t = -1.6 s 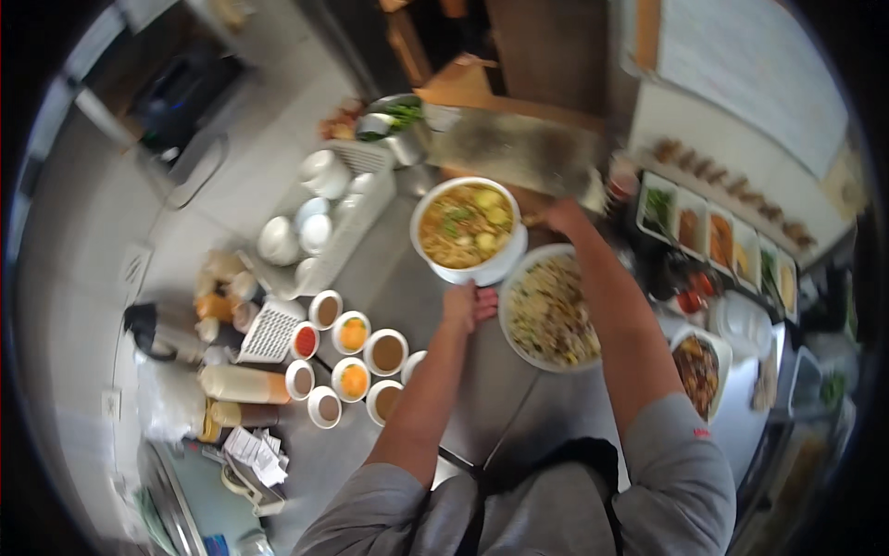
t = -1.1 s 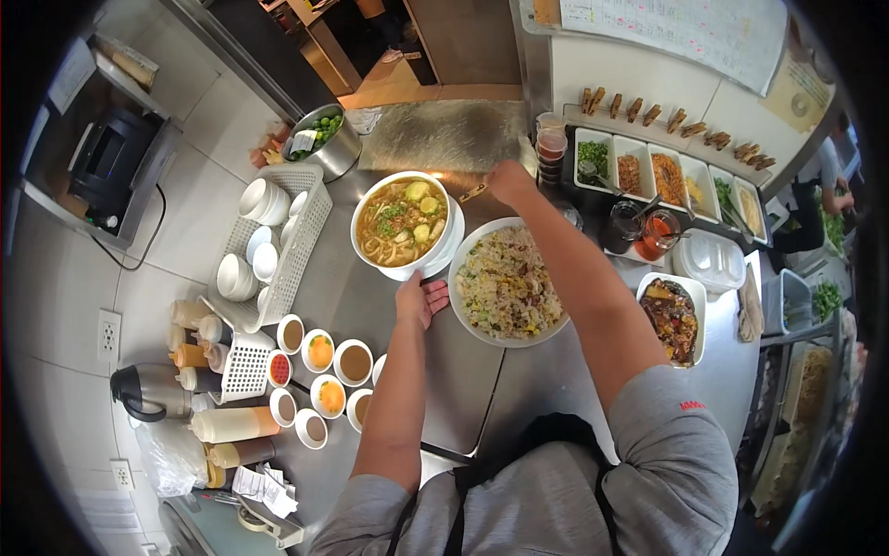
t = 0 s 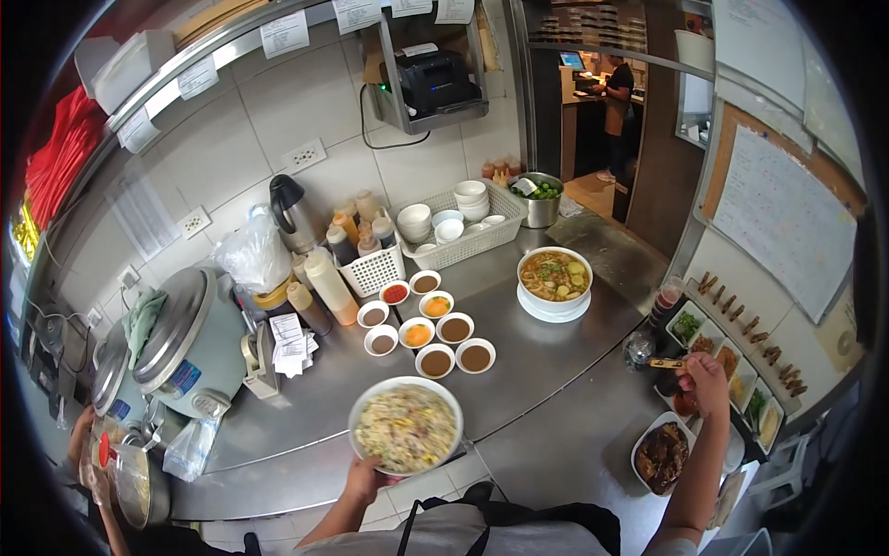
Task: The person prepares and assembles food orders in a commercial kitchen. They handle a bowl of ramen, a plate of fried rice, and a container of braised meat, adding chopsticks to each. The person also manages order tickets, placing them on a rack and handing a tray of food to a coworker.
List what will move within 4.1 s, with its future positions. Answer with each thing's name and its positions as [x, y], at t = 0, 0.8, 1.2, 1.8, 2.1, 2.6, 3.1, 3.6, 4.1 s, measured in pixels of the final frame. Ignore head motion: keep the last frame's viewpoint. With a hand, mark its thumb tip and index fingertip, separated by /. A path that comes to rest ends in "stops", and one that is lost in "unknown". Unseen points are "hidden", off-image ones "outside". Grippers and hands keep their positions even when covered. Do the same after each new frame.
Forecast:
plate of fried rice: [406, 427] [335, 410] stops
square white dish of braised meat: [663, 455] [663, 455] [666, 454] [608, 392] [587, 355] stops
wooden clothespin: [667, 363] [710, 395] [716, 417] [708, 418] [692, 395] [740, 329] hidden hidden hidden
left hand: [380, 458]/[382, 446] [418, 447]/[423, 449] [629, 446]/[624, 435] [568, 393]/[575, 388] [550, 351]/[557, 349] [551, 346]/[557, 348] stops
right hand: [692, 356]/[685, 360] [734, 399]/[727, 402] [734, 423]/[730, 422] [727, 420]/[723, 419] [713, 399]/[710, 397] [751, 331]/[754, 333] [750, 317]/[753, 318] [786, 328]/[788, 331] [744, 312]/[747, 313]

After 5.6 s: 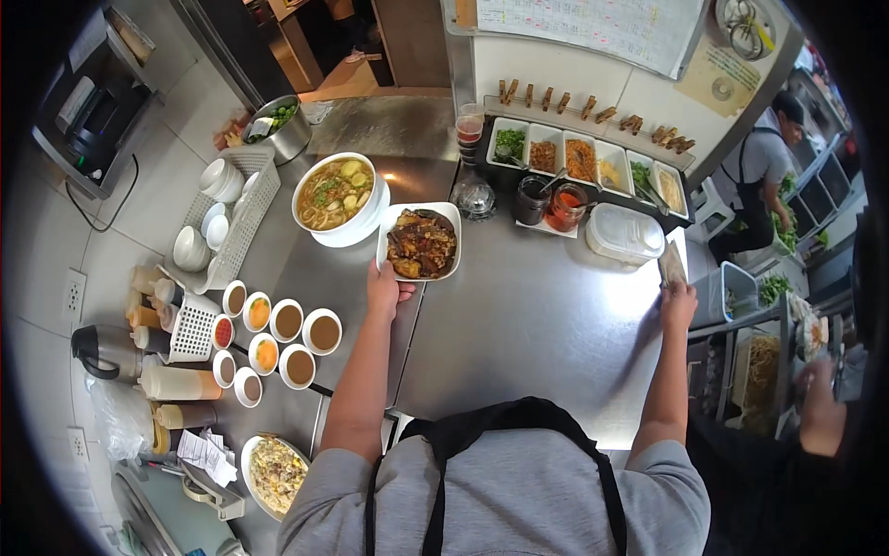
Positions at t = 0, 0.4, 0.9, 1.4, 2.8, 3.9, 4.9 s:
square white dish of braised meat: [421, 243] [436, 288] [439, 305] [447, 309] [444, 308] [442, 285] [422, 249]
beige cloth: [672, 264] [670, 263] [654, 287] [556, 304] [534, 304] [519, 314] [520, 322]
left hand: [388, 260]/[391, 257] [392, 296]/[397, 288] [394, 309]/[397, 297] [403, 308]/[405, 297] [398, 305]/[400, 293] [403, 308]/[407, 295] [390, 270]/[394, 271]
right hand: [670, 287]/[676, 286] [656, 278]/[665, 269] [647, 297]/[655, 294] [503, 284]/[508, 278] [509, 268]/[508, 262] [491, 295]/[489, 291] [628, 184]/[627, 186]

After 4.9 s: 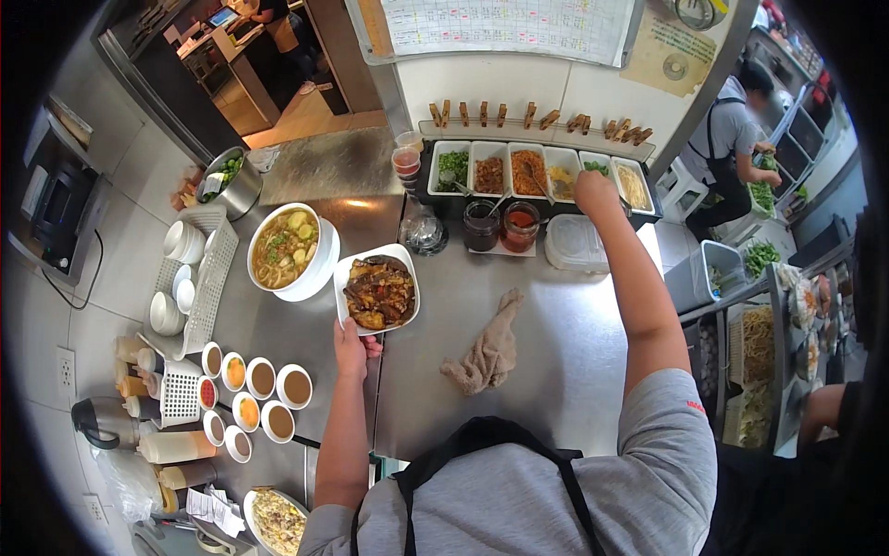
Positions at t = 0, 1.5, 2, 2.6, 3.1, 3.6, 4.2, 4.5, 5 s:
square white dish of braised meat: [378, 291] [378, 290] [377, 291] [376, 292] [379, 291] [364, 271] stops
metal spoon: hidden hidden [544, 220] [433, 245] [400, 276] [541, 212] hidden hidden hidden
left hand: [349, 317]/[354, 316] [351, 315]/[358, 315] [348, 317]/[356, 317] [354, 313]/[362, 314] [354, 310]/[364, 310] [330, 290]/[348, 297] [325, 335]/[332, 331] [339, 320]/[346, 318] [340, 323]/[349, 324]
right hand: [585, 188]/[585, 189] [608, 178]/[613, 177] [561, 215]/[563, 230] [459, 237]/[469, 249] [426, 291]/[440, 289] [556, 220]/[562, 232] [626, 135]/[627, 130] [646, 130]/[644, 123] [522, 116]/[513, 108]

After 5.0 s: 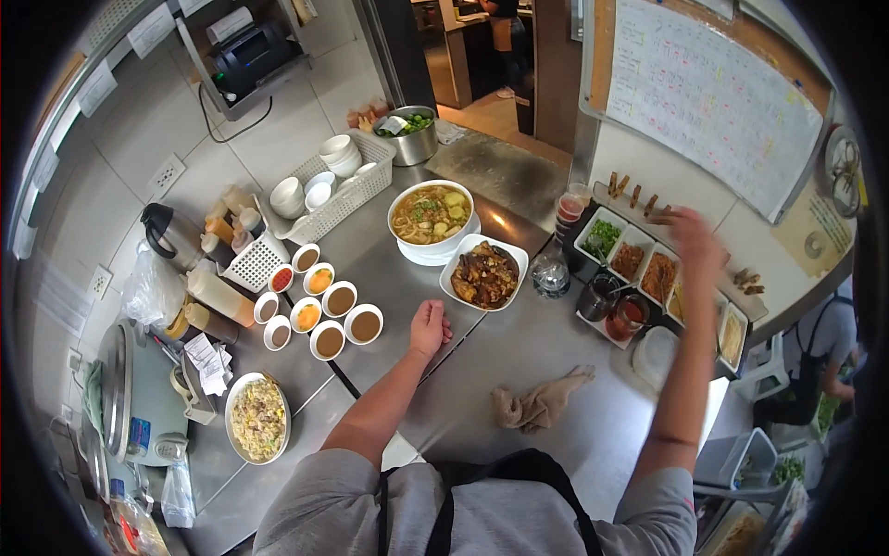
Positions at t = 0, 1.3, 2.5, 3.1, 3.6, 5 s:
wooden clothespin: [661, 215] [524, 245] stops
white order ticket: hidden outside [451, 404] stops
left hand: [437, 302]/[442, 309] outside [442, 441]/[447, 423] [450, 439]/[432, 412] stops
right hand: [679, 223]/[675, 213] [528, 335]/[528, 334] [482, 432]/[472, 420] [489, 371]/[488, 360] [488, 372]/[488, 367] [494, 411]/[481, 407]

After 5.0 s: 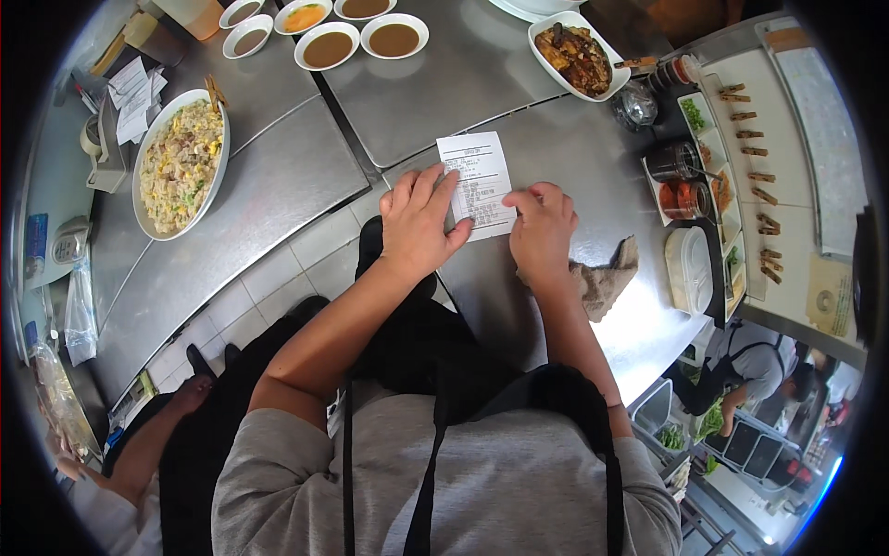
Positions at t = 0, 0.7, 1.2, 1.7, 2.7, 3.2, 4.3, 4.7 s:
white order ticket: [475, 185] [478, 184] [475, 187] [481, 186] [114, 70] [130, 74] stops
left hand: [464, 226]/[455, 178] [469, 237]/[456, 177] [456, 215]/[443, 169] [467, 194]/[452, 167] [121, 79]/[121, 87] [129, 57]/[103, 72] unknown
right hand: [528, 215]/[515, 203] [535, 200]/[522, 191] [520, 229]/[505, 214] [552, 231]/[562, 233] [554, 276]/[567, 273] [556, 209]/[564, 213] [531, 220]/[537, 212] [537, 219]/[538, 210]

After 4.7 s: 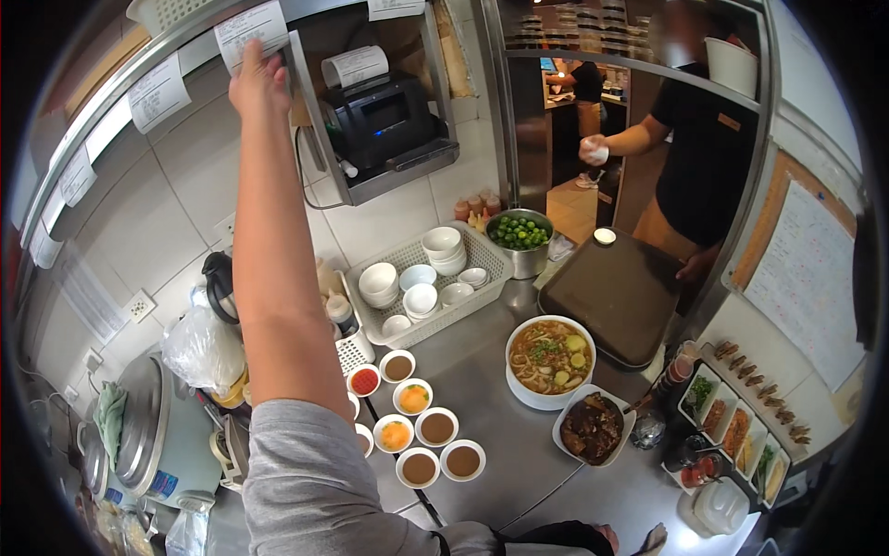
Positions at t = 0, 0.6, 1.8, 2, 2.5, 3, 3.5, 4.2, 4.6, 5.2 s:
white order ticket: [251, 33] [337, 10] stops
white order ticket: [76, 177] [76, 177] [76, 177] [71, 178] [192, 59] [209, 58] stops
curled white order ticket: [354, 67] [354, 67] [354, 67] [354, 67] [354, 67] [366, 65] [369, 75] [448, 448] [420, 485] [171, 190]
long white printed order slips: hidden hidden hidden hidden hidden hidden hidden [380, 400] [500, 450] [547, 490]
left hand: [258, 46]/[262, 54] [286, 32]/[300, 47] [142, 110]/[181, 114] [82, 169]/[99, 167] [218, 54]/[215, 61] [364, 67]/[346, 74] [367, 94]/[359, 105] [418, 466]/[412, 462] [388, 490]/[387, 483] [162, 199]/[170, 198]
right hand: [585, 536]/[585, 530] [586, 526]/[587, 517] outside outside [597, 525]/[601, 514] [597, 532]/[593, 527] [589, 528]/[594, 526] [539, 469]/[536, 440] [528, 465]/[526, 446] [558, 506]/[558, 492]

